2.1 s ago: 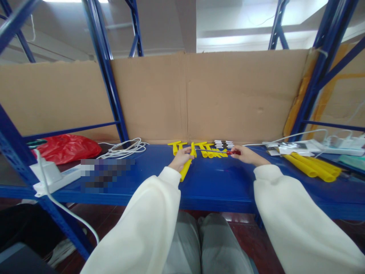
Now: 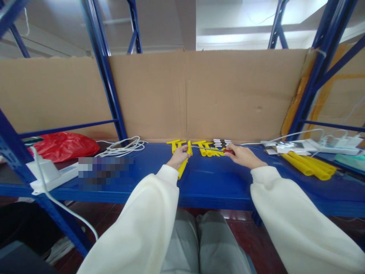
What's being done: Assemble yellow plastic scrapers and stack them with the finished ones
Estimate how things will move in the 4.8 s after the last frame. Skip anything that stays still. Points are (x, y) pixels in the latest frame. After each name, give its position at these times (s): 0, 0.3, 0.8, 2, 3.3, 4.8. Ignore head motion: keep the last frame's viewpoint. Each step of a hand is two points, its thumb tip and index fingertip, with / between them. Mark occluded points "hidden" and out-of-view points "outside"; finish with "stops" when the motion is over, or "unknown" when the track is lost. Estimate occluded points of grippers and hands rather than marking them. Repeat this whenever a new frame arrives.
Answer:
right hand: (225, 153)/(226, 151) (226, 152)/(226, 153) (224, 152)/(225, 154) (219, 153)/(221, 157) (220, 160)/(223, 156) (220, 158)/(221, 157)

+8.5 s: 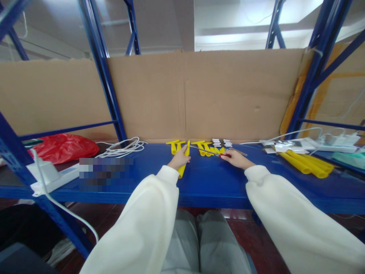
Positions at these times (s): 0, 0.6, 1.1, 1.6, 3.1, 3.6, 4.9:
red-handled screwdriver: (220, 155) (220, 155) (220, 155) (220, 155) (230, 156) stops
left hand: (191, 158)/(187, 143) (190, 158)/(187, 144) (191, 158)/(187, 144) (190, 152)/(187, 150) (190, 155)/(187, 150) (191, 158)/(189, 152) (191, 159)/(194, 154)
right hand: (218, 156)/(221, 159) (219, 157)/(223, 158) (220, 157)/(222, 158) (220, 158)/(222, 158) (233, 158)/(233, 157) (235, 158)/(234, 157) (231, 159)/(231, 157)

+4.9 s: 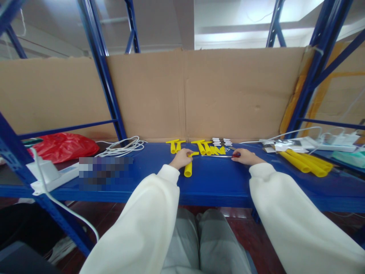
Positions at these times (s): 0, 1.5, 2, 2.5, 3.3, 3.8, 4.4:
black and white card sleeve: hidden hidden hidden (219, 135) (199, 141) stops
left hand: (191, 158)/(194, 153) (186, 150)/(192, 150) (188, 151)/(193, 151) (188, 151)/(194, 151) (190, 142)/(192, 146) (190, 141)/(192, 144) (190, 148)/(191, 147)
right hand: (231, 158)/(231, 156) (227, 152)/(227, 150) unknown

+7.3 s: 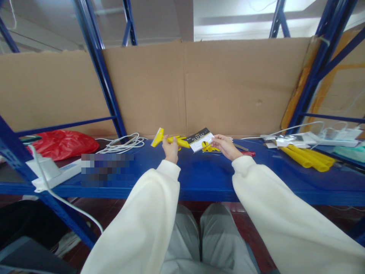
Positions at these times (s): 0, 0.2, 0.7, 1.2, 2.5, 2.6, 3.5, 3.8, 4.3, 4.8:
yellow plastic scraper: (172, 140) (176, 139) (181, 141) (200, 152) (207, 154) (207, 154) (206, 155) (205, 156) (210, 157) (211, 155)
black and white card sleeve: (200, 140) (197, 140) (195, 142) (196, 142) (199, 140) (198, 140) (193, 136) (192, 139) (196, 141) (198, 138)
left hand: (176, 136)/(170, 133) (181, 137)/(176, 132) (187, 139)/(183, 134) (194, 133)/(196, 135) (197, 145)/(196, 140) (196, 144)/(195, 141) (187, 135)/(182, 140) (184, 137)/(180, 141) (191, 142)/(184, 139) (192, 141)/(193, 143)
right hand: (208, 137)/(212, 140) (206, 139)/(210, 141) (203, 144)/(209, 145) (204, 144)/(209, 144) (203, 148)/(204, 137) (203, 149)/(204, 136) (202, 151)/(202, 134) (201, 153)/(200, 137) (201, 149)/(201, 142) (202, 147)/(202, 137)

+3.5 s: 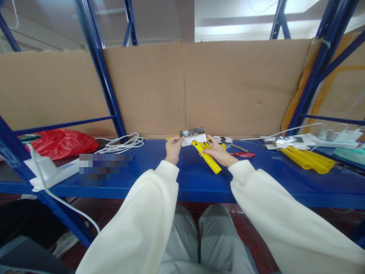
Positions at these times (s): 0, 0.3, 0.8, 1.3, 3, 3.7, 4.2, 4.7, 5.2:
yellow plastic scraper: (205, 156) (204, 157) (209, 158) (210, 156) (276, 152) (267, 150) (269, 153) stops
black and white card sleeve: (193, 136) (192, 140) (196, 142) (198, 138) (266, 138) (258, 139) stops
left hand: (186, 135)/(181, 140) (184, 138)/(179, 141) (190, 143)/(183, 139) (191, 142)/(192, 143) (194, 145)/(194, 146) stops
right hand: (201, 152)/(202, 135) (200, 153)/(200, 138) (200, 150)/(200, 142) (202, 147)/(201, 137) (266, 147)/(263, 145) (262, 147)/(257, 147) (261, 148)/(264, 148) (265, 151)/(261, 147) (260, 148)/(256, 147)

